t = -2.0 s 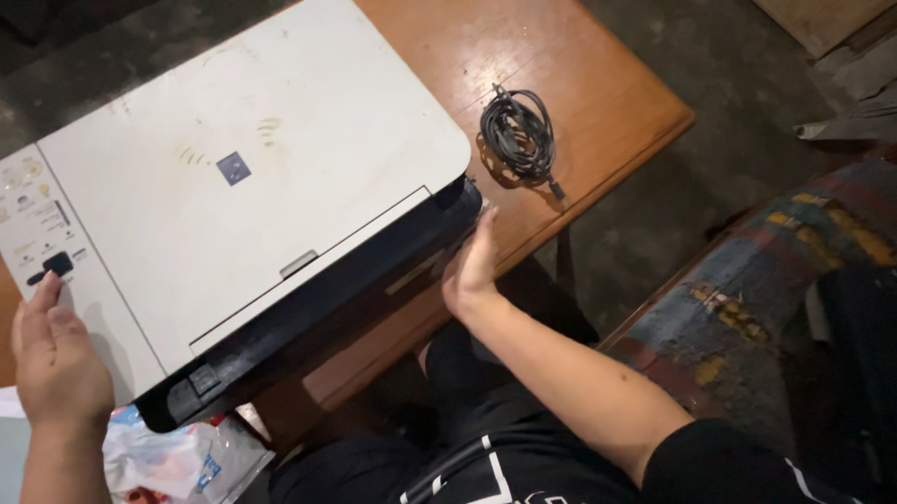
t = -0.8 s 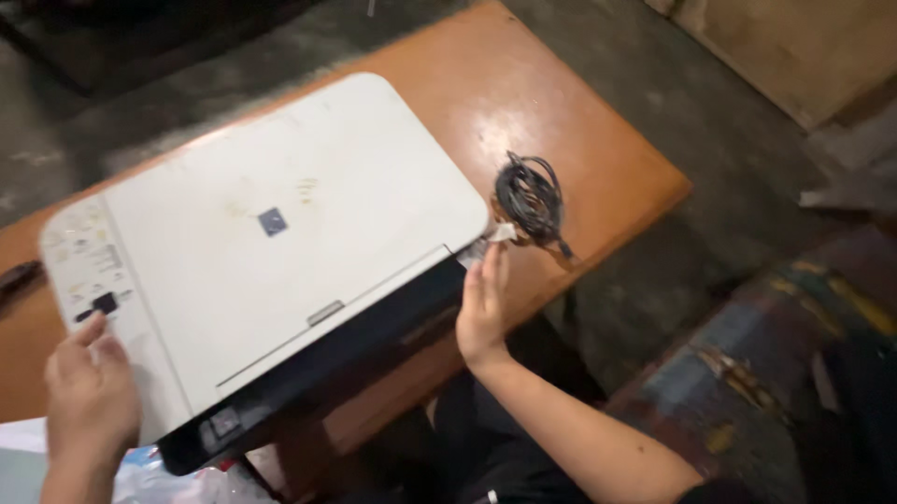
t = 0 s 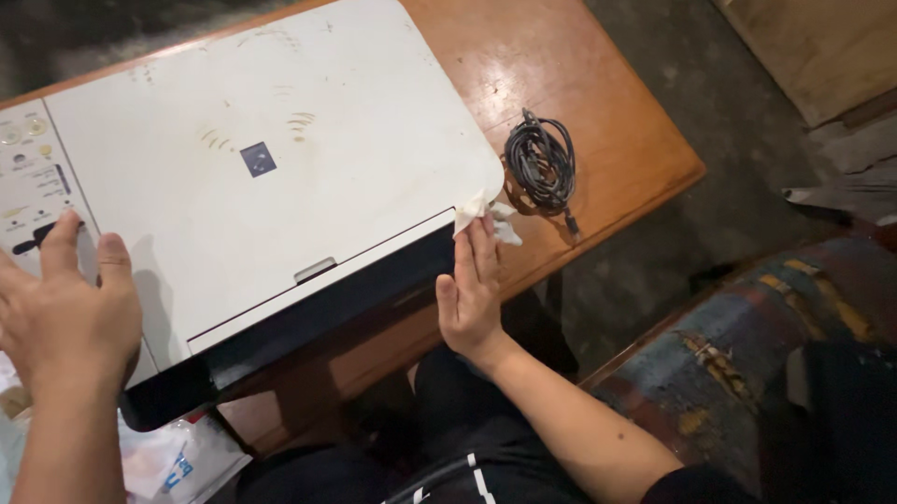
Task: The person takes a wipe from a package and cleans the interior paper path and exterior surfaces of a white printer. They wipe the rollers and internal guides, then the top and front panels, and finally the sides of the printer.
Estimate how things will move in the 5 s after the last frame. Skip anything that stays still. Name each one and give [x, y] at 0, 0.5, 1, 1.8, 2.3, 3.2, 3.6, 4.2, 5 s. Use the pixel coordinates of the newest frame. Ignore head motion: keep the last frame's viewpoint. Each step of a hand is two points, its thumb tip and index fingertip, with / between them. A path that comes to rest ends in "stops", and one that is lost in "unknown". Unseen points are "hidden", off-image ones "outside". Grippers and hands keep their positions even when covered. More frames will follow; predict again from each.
white cleaning wipe: [485, 217] [481, 239] [474, 237] [492, 261] [480, 225] [513, 229] [501, 249] [448, 294] [424, 302]
left hand: [115, 246]/[66, 224] [129, 254]/[87, 224] [126, 250]/[91, 220] [125, 249]/[91, 219] [127, 245]/[91, 216] [132, 249]/[97, 219] [135, 246]/[102, 223] [134, 247]/[100, 219] [136, 246]/[100, 216]
right hand: [445, 274]/[465, 220] [430, 310]/[457, 254] [421, 300]/[422, 259] [468, 283]/[491, 256] [471, 253]/[470, 227] [528, 227]/[519, 220] [498, 255]/[496, 237] [430, 312]/[451, 282] [423, 339]/[401, 323]

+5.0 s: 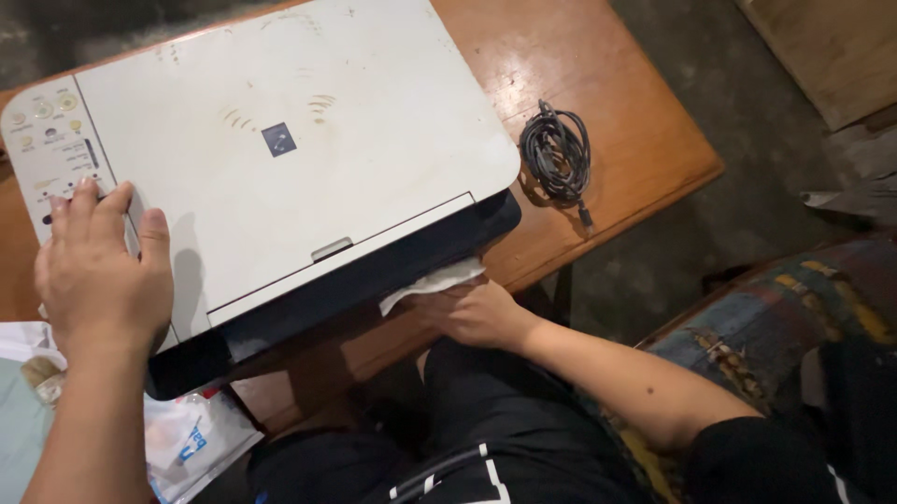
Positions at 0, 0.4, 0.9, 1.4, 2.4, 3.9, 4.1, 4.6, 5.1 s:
white cleaning wipe: [435, 283] [517, 236] [517, 234] [478, 271] [401, 293] [330, 319] [282, 335] [251, 302] [301, 281]
left hand: [156, 217]/[121, 187] [154, 218]/[119, 188] [158, 215]/[121, 184] [157, 217]/[122, 187] [154, 218]/[120, 190] [87, 256]/[48, 228] stops
right hand: [433, 319]/[411, 302] [512, 262]/[488, 253] [527, 257]/[493, 252] [518, 286]/[532, 279] [430, 306]/[401, 290] [340, 346]/[312, 321] [289, 368]/[242, 347] [270, 359]/[225, 335] [314, 347]/[273, 317]

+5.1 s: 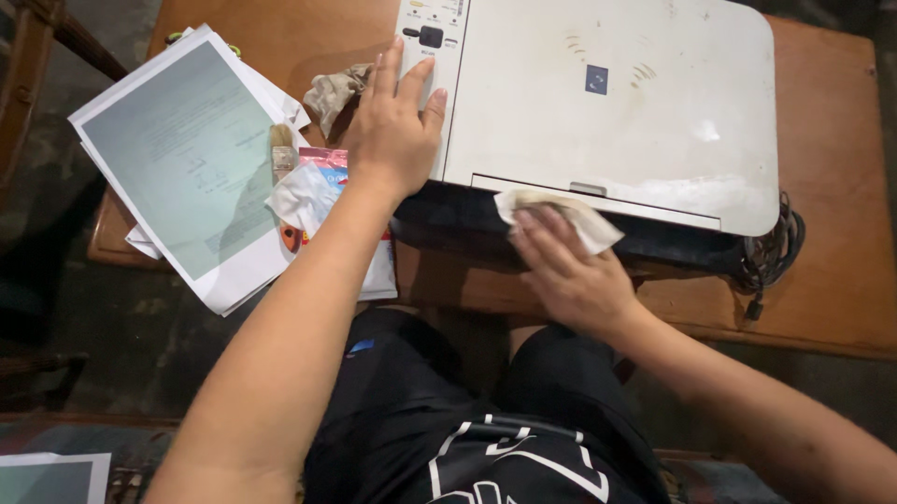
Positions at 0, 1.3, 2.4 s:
white cleaning wipe: [561, 217] [447, 227] [462, 263]
right hand: [524, 274]/[520, 230] [447, 257]/[421, 232] [491, 307]/[472, 298]

